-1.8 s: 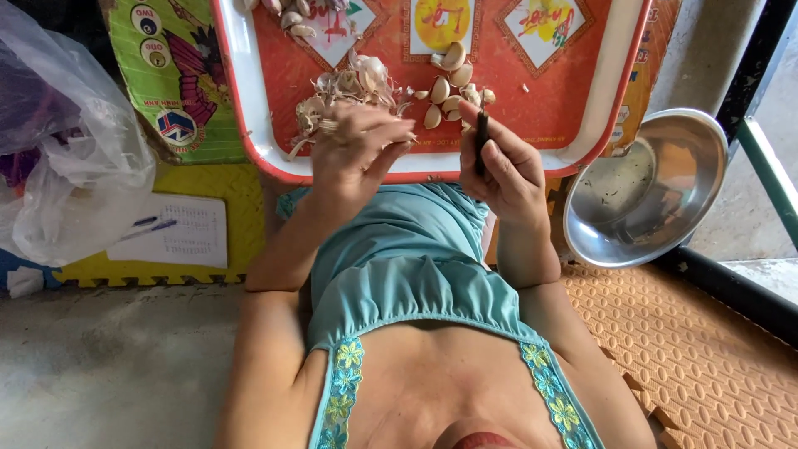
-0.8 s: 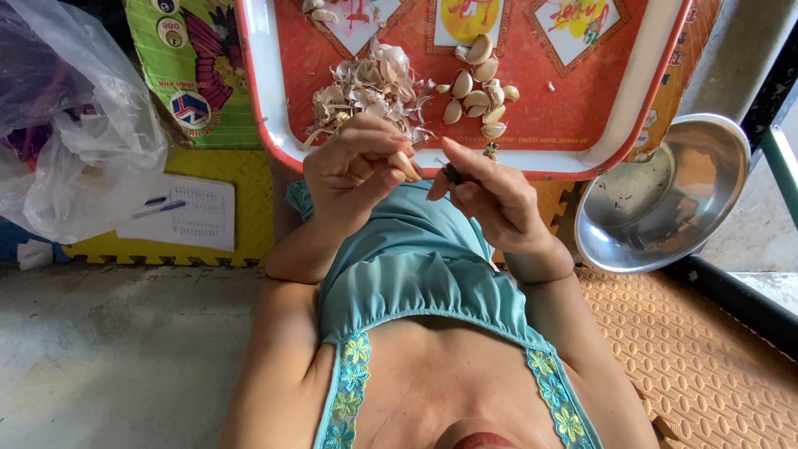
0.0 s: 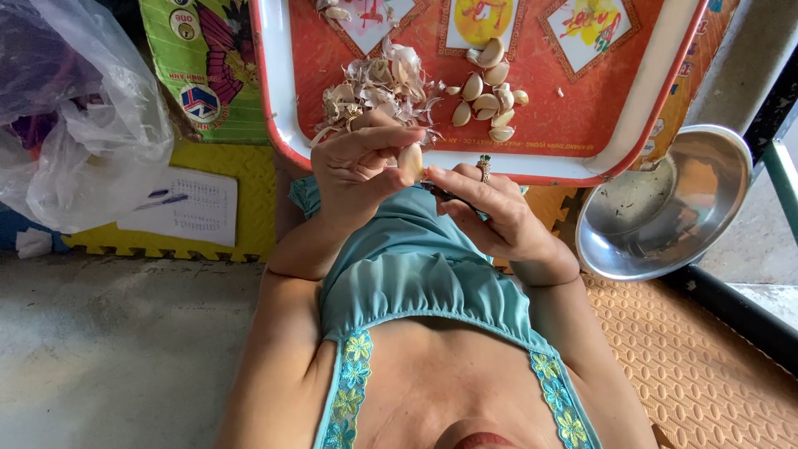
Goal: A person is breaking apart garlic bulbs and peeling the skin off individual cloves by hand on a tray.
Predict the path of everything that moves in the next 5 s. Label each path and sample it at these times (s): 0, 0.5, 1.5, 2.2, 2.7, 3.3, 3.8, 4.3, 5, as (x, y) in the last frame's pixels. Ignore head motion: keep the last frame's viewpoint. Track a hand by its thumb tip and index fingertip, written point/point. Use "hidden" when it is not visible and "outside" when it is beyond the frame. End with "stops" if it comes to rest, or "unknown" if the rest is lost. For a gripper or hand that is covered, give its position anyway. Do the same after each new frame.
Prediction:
small black-handled knife: (439, 192) (443, 195) (447, 204) (447, 192) (439, 159) (433, 168) (433, 167) (433, 163) (436, 138)
garlic clove: (410, 162) (413, 165) (408, 180) (400, 159) (407, 154) (399, 133) (403, 132) (404, 126) (387, 121)
left hand: (416, 178)/(416, 134) (417, 177)/(422, 140) (398, 180)/(424, 117) (398, 169)/(387, 111) (408, 168)/(390, 123) (392, 136)/(392, 112) (400, 132)/(405, 109) (405, 135)/(407, 102) (390, 123)/(391, 96)
right hand: (454, 201)/(431, 167) (456, 200)/(427, 171) (467, 211)/(434, 181) (464, 203)/(429, 137) (455, 165)/(435, 118) (446, 180)/(425, 121) (449, 179)/(423, 139) (445, 175)/(425, 135) (448, 141)/(422, 89)

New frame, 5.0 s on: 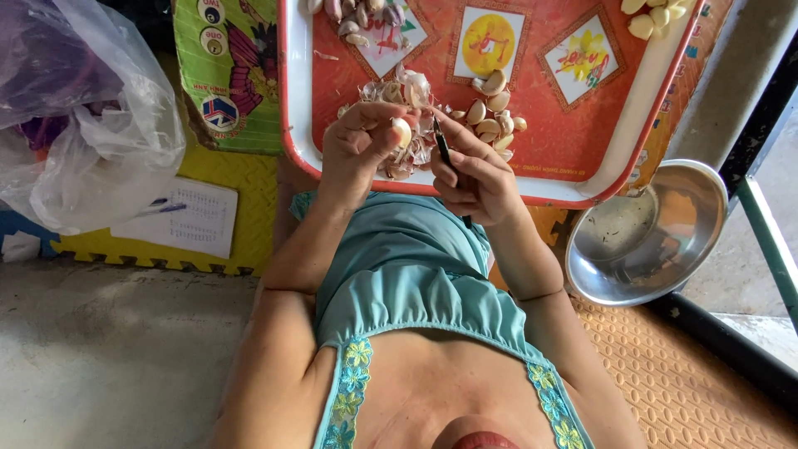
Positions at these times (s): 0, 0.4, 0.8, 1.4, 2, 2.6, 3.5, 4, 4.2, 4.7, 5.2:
small black-handled knife: (444, 150) (456, 152) (455, 179) (436, 193) (441, 196) (441, 195) (447, 192) (438, 198) (443, 195) (445, 201) (444, 207)
garlic clove: (400, 131) (422, 152) (404, 134) (408, 162) (403, 157) (408, 164) (413, 164) (409, 162) (414, 168) (415, 172) (416, 183)
left hand: (403, 132)/(405, 108) (434, 164)/(433, 146) (409, 142)/(410, 124) (405, 164)/(400, 149) (402, 161)/(395, 145) (414, 170)/(404, 154) (416, 169)/(411, 148) (413, 167)/(407, 146) (415, 173)/(410, 151) (423, 187)/(415, 168) (425, 200)/(419, 190)
right hand: (455, 153)/(433, 104) (468, 158)/(435, 113) (467, 178)/(438, 124) (436, 201)/(422, 162) (443, 202)/(428, 163) (441, 200)/(425, 164) (447, 196)/(430, 161) (441, 205)/(424, 167) (443, 201)/(429, 163) (447, 209)/(431, 168) (443, 209)/(431, 175)

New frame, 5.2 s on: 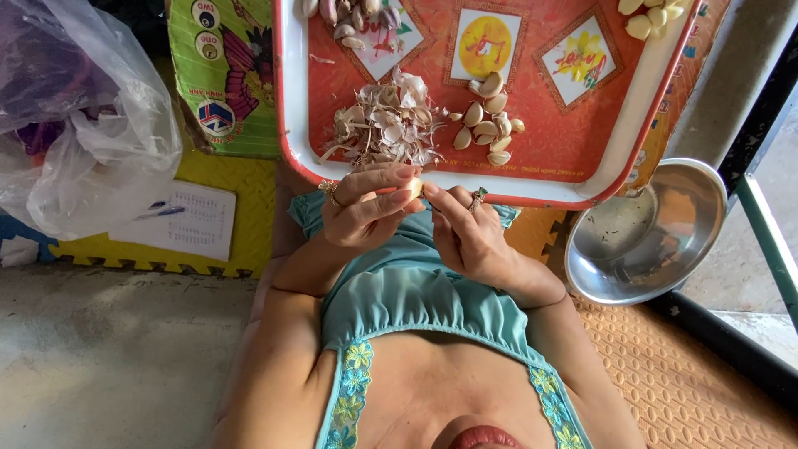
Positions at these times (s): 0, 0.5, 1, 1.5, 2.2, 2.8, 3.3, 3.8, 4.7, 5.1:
small black-handled knife: (441, 211) (439, 211) (441, 212) (441, 212) (447, 204) (449, 200) (447, 193) (451, 195) (459, 201) (447, 179)
garlic clove: (413, 187) (410, 184) (405, 180) (409, 180) (407, 173) (423, 181) (426, 183) (429, 174) (417, 156) (402, 151)
left hand: (422, 204)/(416, 194) (416, 198)/(410, 185) (410, 190)/(401, 172) (417, 191)/(407, 173) (418, 183)/(407, 157) (431, 196)/(422, 173) (433, 191)/(431, 188) (430, 184)/(428, 161) (412, 160)/(405, 143) (400, 150)/(392, 141)
right hand: (440, 213)/(428, 179) (434, 211)/(421, 177) (441, 220)/(425, 177) (438, 215)/(423, 176) (444, 210)/(434, 169) (451, 208)/(433, 170) (455, 204)/(439, 171) (467, 202)/(442, 165) (469, 211)/(459, 175) (457, 193)/(446, 149)

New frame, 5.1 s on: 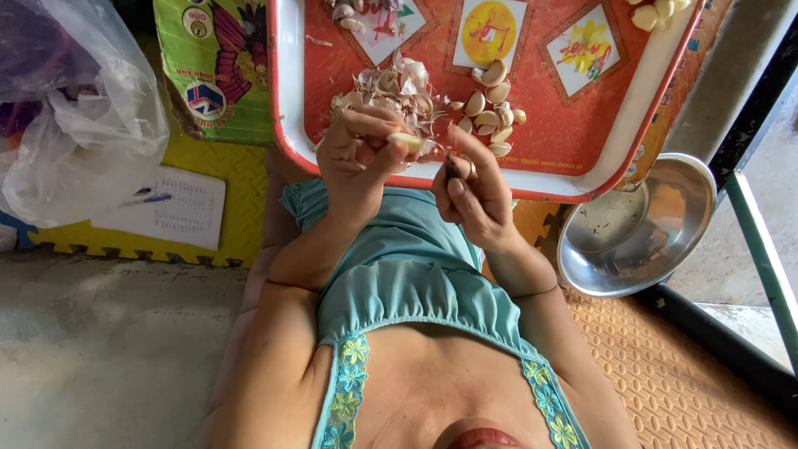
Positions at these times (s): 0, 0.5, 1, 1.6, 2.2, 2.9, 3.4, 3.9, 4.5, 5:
small black-handled knife: (450, 172) (448, 155) (447, 187) (449, 182) (444, 171) (439, 161) (439, 200) (435, 202) (435, 195) (447, 171)
garlic clove: (404, 142) (425, 163) (417, 167) (421, 162) (420, 173) (411, 148) (406, 177) (407, 181) stops
left hand: (402, 142)/(394, 132) (424, 169)/(415, 154) (417, 176)/(414, 155) (407, 164)/(420, 140) (417, 176)/(417, 122) (414, 162)/(413, 145) (410, 197)/(407, 156) (409, 201)/(409, 159) (413, 200)/(409, 163) (415, 202)/(413, 166)
right hand: (460, 187)/(450, 141) (457, 163)/(445, 126) (462, 199)/(439, 152) (452, 189)/(435, 154) (461, 166)/(455, 131) (452, 163)/(419, 123) (434, 203)/(423, 162) (445, 193)/(422, 173) stops

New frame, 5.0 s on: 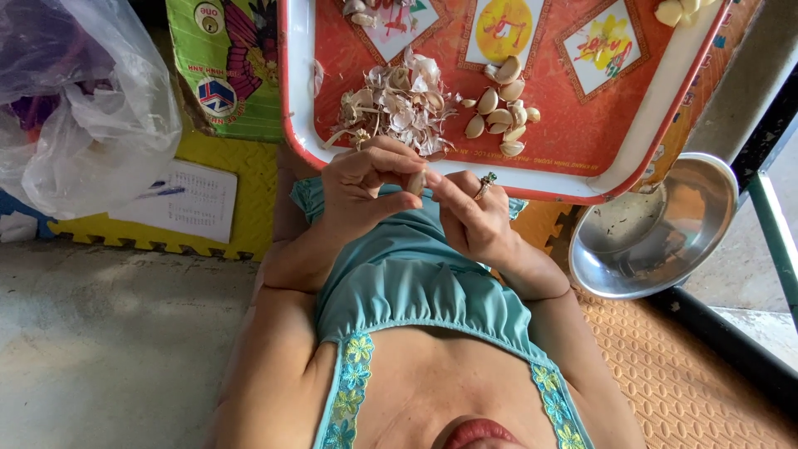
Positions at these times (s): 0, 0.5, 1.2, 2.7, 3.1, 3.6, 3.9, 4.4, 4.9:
small black-handled knife: (453, 170) (465, 149) (452, 195) (455, 200) (469, 175) (453, 147) (463, 175) (461, 160) (438, 207)
garlic clove: (415, 182) (423, 167) (423, 174) (426, 188) (423, 162) (407, 160) (411, 158) (395, 161) (404, 175)
left hand: (419, 201)/(418, 165) (422, 181)/(420, 158) (425, 192)/(420, 162) (433, 203)/(419, 181) (414, 171)/(416, 155) (405, 169)/(395, 150) (406, 169)/(399, 148) (393, 173)/(396, 136) (401, 181)/(414, 148)
right hand: (447, 193)/(427, 168) (443, 149)/(444, 131) (456, 198)/(441, 163) (467, 206)/(447, 181) (481, 186)/(469, 145) (460, 160)/(452, 115) (454, 175)/(444, 131) (442, 151)/(434, 130) (458, 210)/(431, 185)

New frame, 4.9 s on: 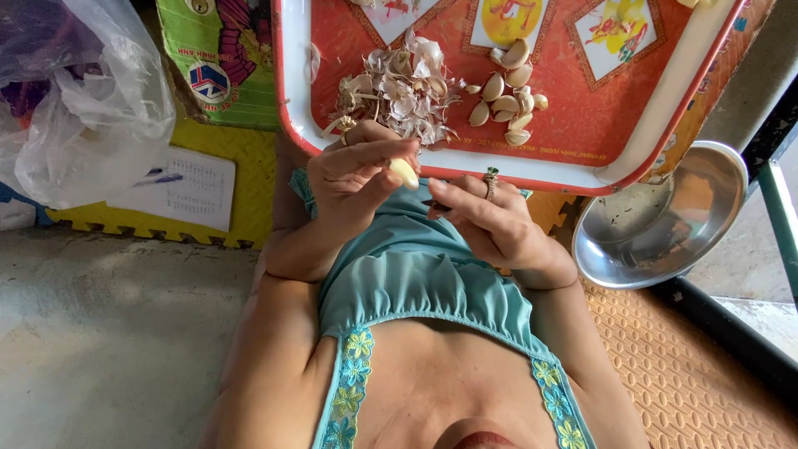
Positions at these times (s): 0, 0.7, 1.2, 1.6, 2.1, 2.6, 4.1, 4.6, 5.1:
small black-handled knife: (439, 206) (441, 212) (449, 204) (474, 183) (451, 197) (456, 192) (451, 186) (457, 177) (462, 151)
garlic clove: (404, 172) (407, 178) (417, 182) (415, 179) (439, 175) (435, 176) (430, 175) (420, 165) (365, 123)
left hand: (401, 179)/(415, 145) (408, 182)/(424, 155) (411, 181)/(434, 156) (405, 182)/(431, 150) (429, 192)/(438, 172) (433, 199)/(428, 177) (437, 197)/(418, 181) (412, 174)/(405, 163) (341, 116)/(355, 111)
right hand: (459, 209)/(432, 183) (455, 208)/(422, 186) (467, 210)/(440, 191) (487, 196)/(470, 159) (465, 205)/(455, 154) (464, 199)/(450, 165) (460, 197)/(449, 161) (467, 188)/(458, 148) (461, 143)/(443, 96)

